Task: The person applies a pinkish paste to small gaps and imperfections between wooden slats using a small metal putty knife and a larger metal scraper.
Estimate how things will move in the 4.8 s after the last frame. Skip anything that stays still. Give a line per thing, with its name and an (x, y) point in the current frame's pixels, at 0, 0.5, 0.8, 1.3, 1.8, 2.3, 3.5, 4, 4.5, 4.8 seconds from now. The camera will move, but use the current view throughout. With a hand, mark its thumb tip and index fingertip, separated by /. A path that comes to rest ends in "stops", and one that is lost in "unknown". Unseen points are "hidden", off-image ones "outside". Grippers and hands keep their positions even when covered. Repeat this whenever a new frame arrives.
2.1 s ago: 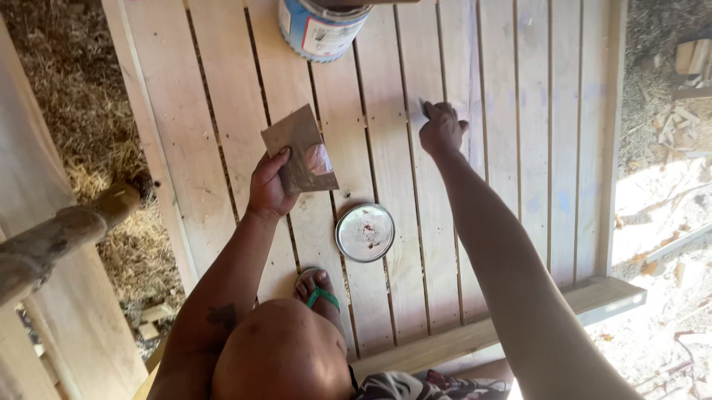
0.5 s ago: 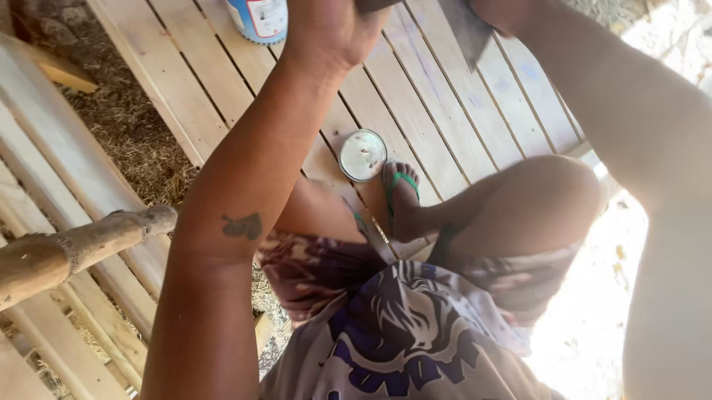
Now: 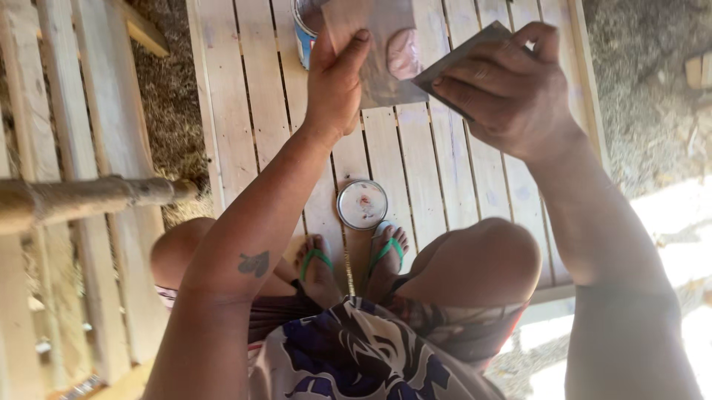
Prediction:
large square metal scraper: (376, 47) (339, 80) (293, 109) (307, 116) (310, 123) (310, 127) (353, 89) (337, 113) (331, 128) (320, 131)
small metal putty knife: (462, 69) (415, 106) (383, 112) (376, 121) (392, 118) (394, 122) (404, 87) (409, 124) (407, 124) (411, 135)
left hand: (363, 37)/(365, 11) (303, 75)/(296, 61) (278, 112)/(274, 102) (295, 119)/(294, 110) (297, 126)/(296, 116) (298, 130)/(298, 120) (345, 92)/(341, 80) (328, 115)/(324, 107) (321, 131)/(318, 123) (308, 136)/(307, 128)
right hand: (452, 89)/(446, 90) (418, 108)/(411, 107) (385, 116)/(380, 115) (377, 126)/(371, 126) (393, 119)/(387, 118) (395, 126)/(387, 124) (406, 103)/(390, 100) (416, 124)/(405, 121) (414, 126)/(403, 125) (414, 126)/(412, 125)

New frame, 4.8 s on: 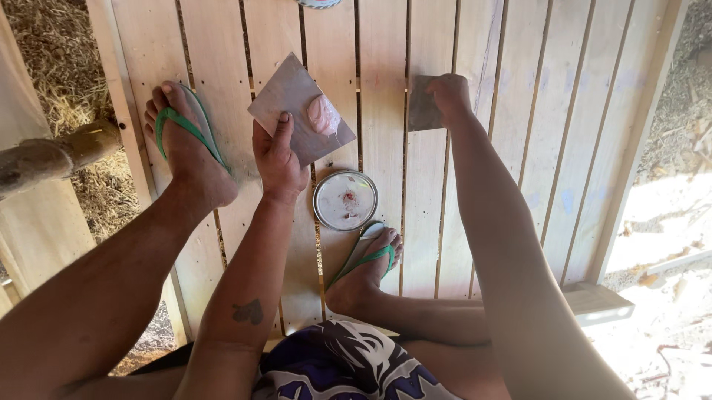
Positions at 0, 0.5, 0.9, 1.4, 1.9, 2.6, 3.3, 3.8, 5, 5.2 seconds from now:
large square metal scraper: (300, 111) (291, 106) (259, 85) (284, 70) (230, 111) (232, 104) (241, 110) (251, 109) (249, 153) (257, 155)
small metal putty knife: (425, 103) (403, 106) (358, 136) (355, 141) (358, 100) (328, 83) (375, 98) (352, 110) (424, 204) (396, 203)
round metal can lid: (345, 200) (345, 200) (345, 200) (345, 200) (345, 200) (345, 200) (345, 200) (345, 200) (345, 200) (363, 182)
left hand: (282, 118)/(281, 103) (271, 112)/(268, 91) (237, 100)/(232, 70) (266, 73)/(264, 55) (208, 115)/(199, 94) (211, 114)/(205, 91) (218, 118)/(218, 98) (229, 117)/(226, 95) (224, 172)/(206, 136) (233, 170)/(213, 136)
right hand: (431, 91)/(429, 89) (425, 108)/(415, 81) (378, 156)/(345, 136) (368, 154)/(334, 151) (369, 111)/(351, 101) (336, 99)/(322, 86) (377, 118)/(354, 103) (359, 113)/(342, 101) (408, 176)/(411, 176) (390, 177)/(394, 175)

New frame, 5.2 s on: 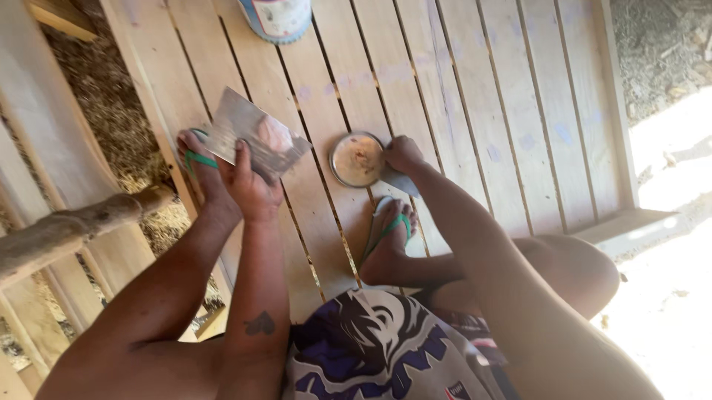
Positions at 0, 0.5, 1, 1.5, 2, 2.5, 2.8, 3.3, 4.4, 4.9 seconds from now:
large square metal scraper: (256, 137) (263, 135) (283, 129) (241, 114) (153, 126) (177, 124) (173, 119) (176, 123) (117, 174) (40, 196)
small metal putty knife: (398, 178) (454, 144) (415, 101) (281, 136) (268, 107) (278, 124) (277, 120) (302, 106) (218, 162) (208, 190)
round metal can lid: (357, 159) (451, 92) (514, 90) stops
left hand: (240, 149)/(222, 131) (245, 141)/(235, 125) (265, 138)/(256, 124) (232, 124)/(230, 108) (132, 136)/(134, 117) (157, 138)/(161, 123) (154, 134)/(161, 118) (153, 134)/(158, 116) (100, 194)/(81, 171) outside
right hand: (386, 156)/(390, 154) (465, 114)/(463, 122) (427, 84)/(421, 77) (287, 156)/(268, 154) (272, 108)/(264, 108) (285, 121)/(274, 122) (283, 119)/(271, 119) (307, 118)/(290, 115) (242, 164)/(193, 172) (233, 185)/(201, 198)

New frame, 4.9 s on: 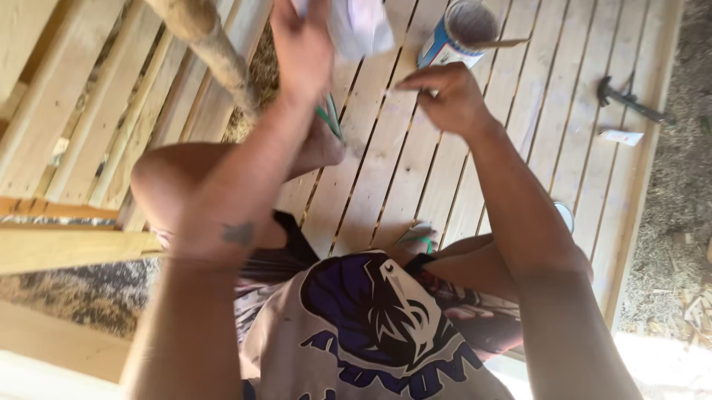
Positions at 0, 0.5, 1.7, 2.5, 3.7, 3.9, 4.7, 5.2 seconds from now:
large square metal scraper: (350, 17) (306, 39) (245, 141) (252, 140) (266, 114) (266, 107) (276, 104) (300, 39)
small metal putty knife: (409, 88) (404, 96) (375, 84) (337, 76) (350, 85) (354, 105) (358, 108) (343, 64)
left hand: outside (290, 6)/outside (232, 132)/(238, 126) (237, 132)/(244, 128) (254, 106)/(261, 100) (253, 99)/(260, 93) (265, 98)/(270, 92) (290, 36)/(292, 30)
right hand: (423, 97)/(403, 89) (420, 91)/(410, 72) (385, 81)/(377, 67) (339, 90)/(326, 88) (360, 91)/(344, 87) (364, 108)/(349, 112) (367, 116)/(355, 106) (342, 79)/(340, 47)

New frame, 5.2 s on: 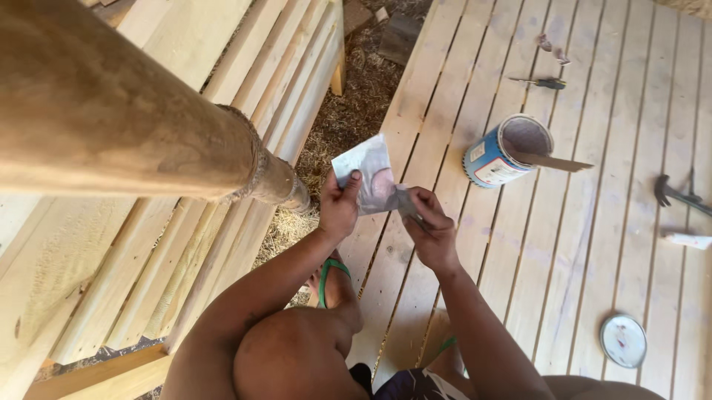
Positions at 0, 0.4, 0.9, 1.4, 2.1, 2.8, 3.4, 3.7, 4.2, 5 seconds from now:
large square metal scraper: (366, 176) (406, 196) (405, 198) (371, 187) (369, 183) (396, 168) (377, 161) (359, 182) (350, 189) (373, 178)
small metal putty knife: (409, 204) (465, 206) (435, 245) (440, 242) (435, 237) (431, 210) (441, 209) (436, 211) (424, 208) (417, 220)
left hand: (356, 174)/(358, 167) (396, 185)/(405, 171) (392, 189)/(399, 177) (360, 181)/(364, 166) (359, 176)/(361, 162) (389, 167)/(393, 157) (373, 166)/(372, 158) (352, 181)/(352, 172) (344, 190)/(342, 179) (363, 177)/(364, 171)
right hand: (407, 216)/(409, 191) (489, 195)/(476, 185) (451, 222)/(432, 216) (439, 240)/(440, 229) (432, 237)/(435, 226) (440, 218)/(425, 206) (448, 216)/(437, 209) (443, 215)/(435, 209) (428, 217)/(419, 207) (427, 229)/(410, 211)

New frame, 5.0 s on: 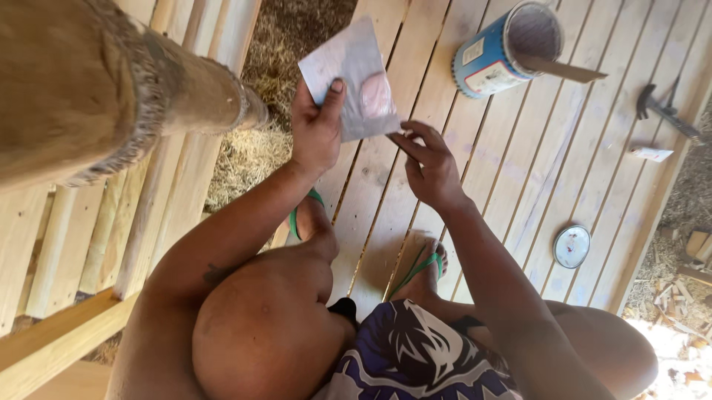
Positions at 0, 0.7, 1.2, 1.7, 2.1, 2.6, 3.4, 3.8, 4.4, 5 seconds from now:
large square metal scraper: (349, 82) (351, 83) (328, 98) (331, 89) (340, 72) (336, 75) (293, 62) stops
small metal putty knife: (404, 139) (392, 166) (367, 182) (386, 165) (373, 148) (390, 132) (343, 82) (343, 84) (346, 96) (311, 135)
left hand: (336, 81)/(337, 71) (336, 78)/(336, 61) (320, 92)/(318, 74) (318, 83)/(316, 64) (325, 76)/(325, 61) (329, 71)/(327, 51) (280, 57)/(273, 40) stops
right hand: (416, 149)/(397, 128) (404, 169)/(385, 164) (376, 190)/(364, 179) (391, 167)/(388, 160) (387, 156)/(371, 135) (399, 142)/(372, 143) (344, 109)/(335, 110) (343, 117)/(333, 116) (336, 124)/(323, 114) (320, 142)/(312, 119)

